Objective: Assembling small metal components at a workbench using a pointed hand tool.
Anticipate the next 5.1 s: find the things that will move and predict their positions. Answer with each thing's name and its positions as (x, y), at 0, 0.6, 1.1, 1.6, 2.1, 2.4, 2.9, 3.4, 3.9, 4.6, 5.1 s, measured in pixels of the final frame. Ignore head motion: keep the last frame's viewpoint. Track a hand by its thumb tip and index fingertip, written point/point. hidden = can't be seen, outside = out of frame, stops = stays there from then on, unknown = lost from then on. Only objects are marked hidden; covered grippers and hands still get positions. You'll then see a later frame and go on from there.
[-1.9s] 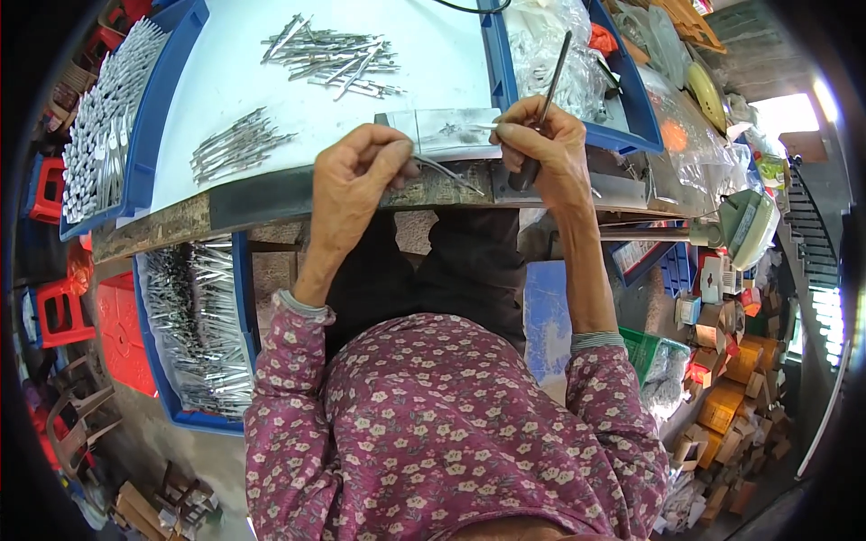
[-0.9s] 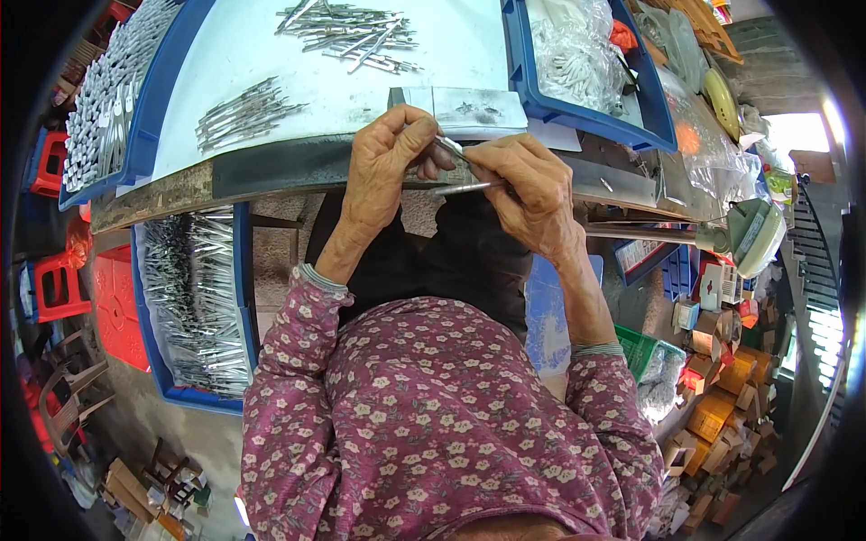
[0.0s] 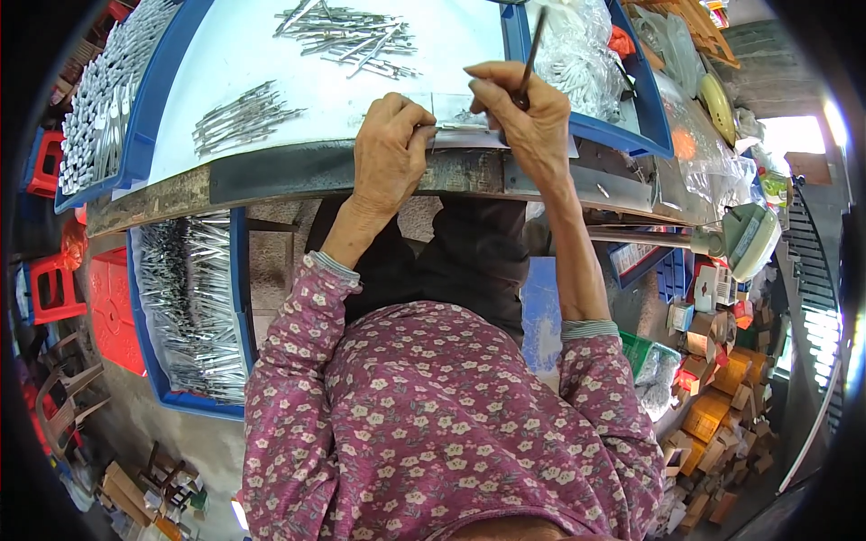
dark-handled pointed tool: (524, 88) (579, 92) (598, 102) (612, 122) (567, 72) (539, 74) (551, 79) (557, 81) (571, 77) (583, 68) (572, 59)
metal tweezers: (441, 128) (442, 129) (439, 131) (447, 125) (458, 122) (375, 127) (238, 155) (238, 140) hidden hidden hidden
metal tweezers: hidden hidden hidden hidden hidden hidden hidden hidden (371, 63) (363, 55) (405, 72)
left hand: (425, 127)/(427, 120) (429, 129)/(428, 124) (428, 130)/(426, 126) (437, 129)/(444, 116) (444, 131)/(448, 125) (357, 138)/(356, 129) (234, 161)/(232, 156) (235, 146)/(232, 137) (335, 89)/(334, 81) (342, 77)/(336, 76) (374, 85)/(376, 83)
right hand: (474, 90)/(468, 77) (476, 90)/(499, 75) (522, 91)/(537, 86) (580, 110)/(582, 115) (573, 87)/(568, 78) (550, 90)/(546, 84) (572, 101)/(566, 88) (567, 100)/(563, 90) (566, 92)/(564, 88) (564, 77)/(559, 70) (559, 74)/(552, 52)

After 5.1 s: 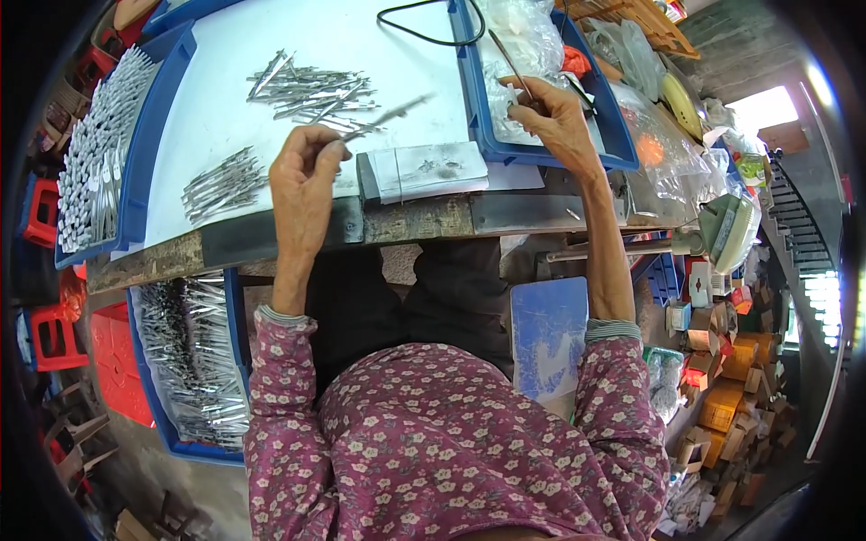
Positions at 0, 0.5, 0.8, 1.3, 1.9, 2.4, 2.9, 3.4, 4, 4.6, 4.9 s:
dark-handled pointed tool: (525, 89) (468, 200) (446, 226) (452, 223) (454, 182) (480, 120) (485, 126) (541, 119) (584, 135) (510, 105) (520, 108)
metal tweezers: (365, 130) (407, 192) (407, 194) (408, 194) (412, 174) (411, 175) (408, 178) (411, 176) (424, 167) (409, 170) (317, 188)
small white plastic piece: (511, 93) (432, 182) (418, 194) (417, 195) hidden hidden hidden hidden hidden hidden hidden
left hand: (339, 144)/(341, 141) (390, 182)/(393, 178) (395, 186)/(399, 185) (394, 186)/(400, 184) (401, 171)/(403, 166) (398, 177)/(397, 171) (394, 177)/(396, 175) (398, 175)/(399, 173) (414, 174)/(416, 167) (384, 179)/(383, 173) (296, 202)/(293, 195)
right hand: (514, 106)/(505, 85) (459, 192)/(450, 178) (457, 213)/(435, 195) (457, 219)/(435, 200) (461, 182)/(445, 172) (438, 135)/(431, 116) (431, 140)/(448, 124) (473, 129)/(488, 119) (546, 131)/(553, 132) (516, 118)/(514, 110) (514, 119)/(521, 117)

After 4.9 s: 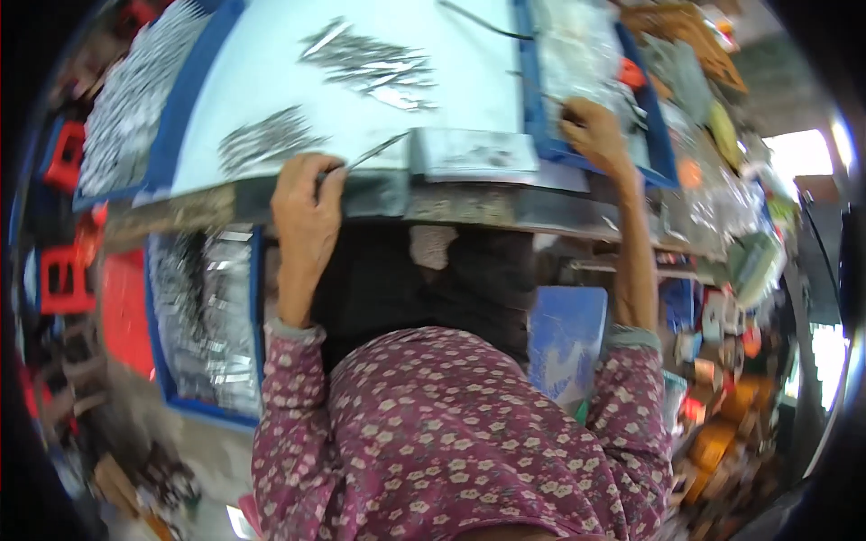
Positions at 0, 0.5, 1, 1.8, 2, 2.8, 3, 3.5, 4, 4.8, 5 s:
dark-handled pointed tool: (568, 111) (602, 100) (588, 125) (558, 156) (556, 159) (546, 151) (514, 182) (489, 221) (494, 209) (499, 119) (505, 128)
metal tweezers: (360, 160) (268, 168) hidden hidden hidden hidden hidden hidden hidden hidden hidden
metal tweezers: hidden hidden hidden (393, 83) (394, 89) (394, 109) (434, 155) (452, 173) (454, 169) (449, 160) (449, 163)
small white plastic piece: hidden hidden (557, 141) (530, 164) (526, 161) (504, 159) (481, 163) (461, 177) (463, 173) hidden hidden
left hand: (336, 171)/(333, 164) (262, 174)/(260, 169) (257, 164)/(256, 155) (372, 97)/(371, 88) (368, 100)/(370, 95) (373, 110)/(379, 105) (405, 141)/(413, 138) (442, 164)/(448, 162) (442, 159)/(448, 157) (436, 162)/(437, 154) (436, 162)/(436, 154)
right hand: (562, 121)/(568, 120) (584, 110)/(585, 100) (561, 129)/(545, 121) (526, 170)/(521, 161) (523, 167)/(517, 158) (503, 171)/(507, 151) (495, 182)/(495, 160) (494, 204)/(478, 180) (500, 201)/(481, 177) (466, 136)/(463, 115) (469, 145)/(482, 127)

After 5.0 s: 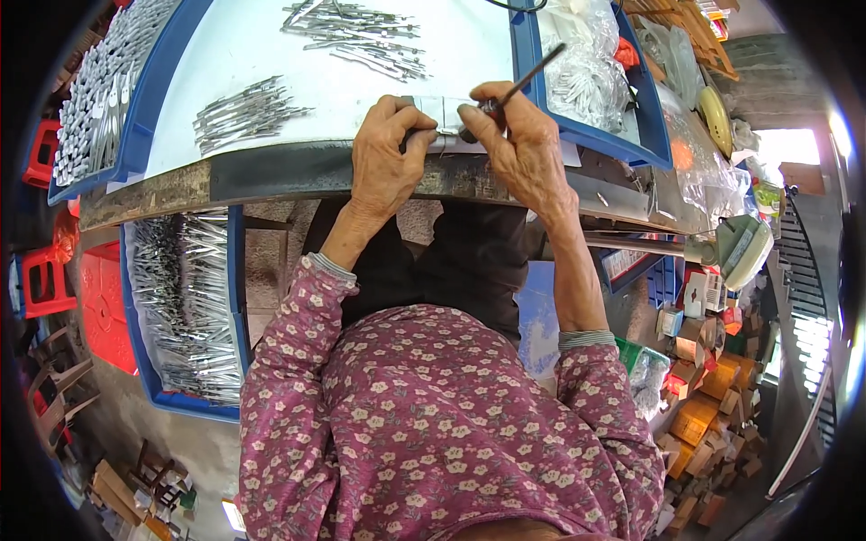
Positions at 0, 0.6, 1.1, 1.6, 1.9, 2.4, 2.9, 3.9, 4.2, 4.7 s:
dark-handled pointed tool: (505, 99) (586, 103) (597, 127) (594, 83) (557, 79) (564, 72) (574, 74) (565, 79) stops
metal tweezers: (441, 134) (442, 133) (443, 131) (461, 127) (364, 121) (255, 149) (229, 118) hidden hidden hidden
metal tweezers: hidden hidden hidden hidden hidden hidden hidden (368, 67) (354, 80) (355, 75)
left hand: (428, 132)/(428, 124) (432, 133)/(429, 128) (428, 132)/(429, 124) (437, 133)/(440, 126) (356, 127)/(355, 119) (248, 159)/(244, 154) (221, 124)/(221, 118) (346, 66)/(353, 53) (340, 78)/(338, 68) (332, 79)/(337, 72)
right hand: (467, 114)/(480, 97) (535, 98)/(546, 92) (560, 117)/(562, 121) (593, 95)/(593, 87) (562, 90)/(560, 85) (563, 80)/(569, 78) (579, 90)/(572, 78) (569, 96)/(571, 92) (564, 96)/(568, 94) (569, 95)/(575, 93)

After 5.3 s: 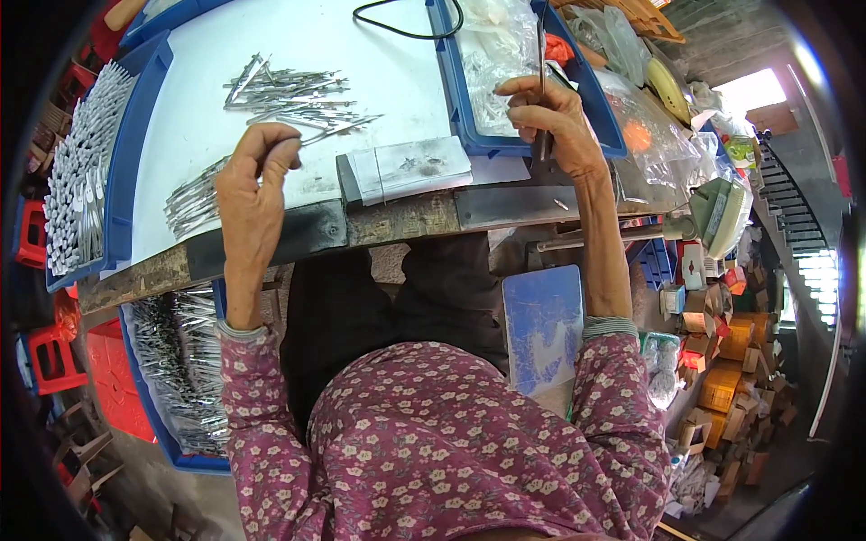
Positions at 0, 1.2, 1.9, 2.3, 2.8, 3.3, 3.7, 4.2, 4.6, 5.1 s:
dark-handled pointed tool: (543, 97) (433, 190) (438, 224) (440, 224) (436, 190) (458, 111) (429, 127) (447, 126) (474, 125) (555, 107)
metal tweezers: (322, 137) (384, 186) (377, 189) (377, 189) (380, 178) (383, 178) (383, 178) (384, 179) (383, 174) (400, 175)
small white plastic piece: (513, 103) (403, 173) (393, 185) (392, 188) hidden hidden hidden hidden hidden hidden
left hand: (295, 142)/(297, 138) (375, 191)/(380, 166) (378, 194)/(387, 169) (379, 192)/(387, 171) (376, 183)/(380, 167) (370, 180)/(367, 178) (371, 181)/(369, 175) (373, 181)/(369, 180) (370, 182)/(367, 179) (390, 176)/(392, 171)
right hand: (517, 112)/(502, 96) (442, 182)/(416, 166) (439, 204)/(412, 184) (442, 206)/(413, 188) (442, 183)/(408, 175) (408, 131)/(398, 114) (396, 153)/(406, 132) (408, 145)/(426, 132) (437, 142)/(455, 139) (527, 107)/(536, 105)

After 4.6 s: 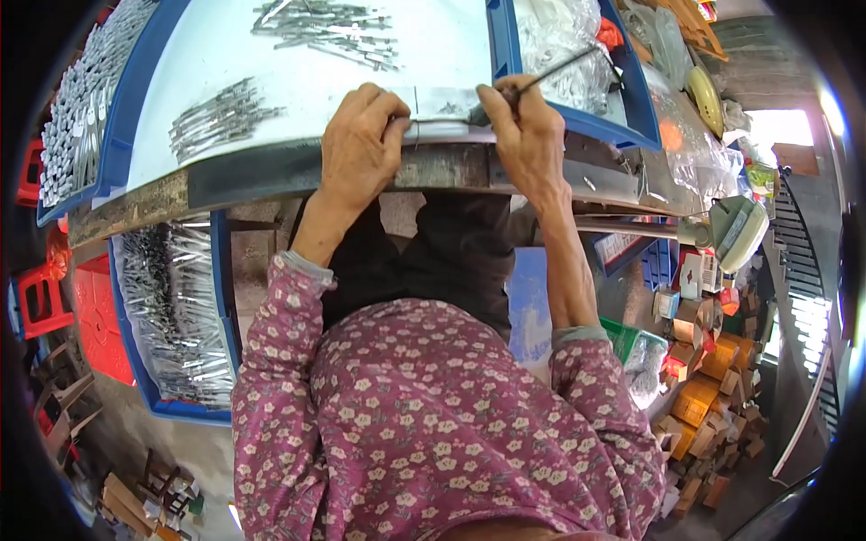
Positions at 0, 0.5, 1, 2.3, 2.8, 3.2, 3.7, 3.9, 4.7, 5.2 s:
dark-handled pointed tool: (525, 88) (609, 90) (538, 66) (603, 81) (605, 86) (577, 93) (518, 97) (514, 94) (460, 165) (465, 167)
metal tweezers: (419, 120) (437, 125) (384, 120) (220, 100) hidden hidden hidden hidden hidden hidden
metal tweezers: hidden hidden hidden hidden hidden (347, 64) (333, 67) (336, 59) (412, 126) (411, 127)
small white plastic piece: hidden hidden hidden (575, 91) (570, 85) (545, 90) (489, 92) (486, 92) (426, 124) (426, 128)
left hand: (403, 127)/(401, 122) (425, 125)/(429, 119) (362, 130)/(362, 122) (210, 106)/(213, 98) (328, 63)/(337, 49) (329, 66)/(338, 51) (312, 71)/(320, 63) (320, 69)/(323, 57) (412, 132)/(420, 99) (414, 135)/(423, 101)
right hand: (483, 97)/(501, 99) (582, 83)/(590, 84) (542, 80)/(549, 79) (579, 83)/(567, 73) (572, 87)/(567, 72) (547, 92)/(537, 82) (487, 108)/(472, 88) (481, 112)/(476, 90) (469, 149)/(447, 122) (473, 152)/(448, 130)

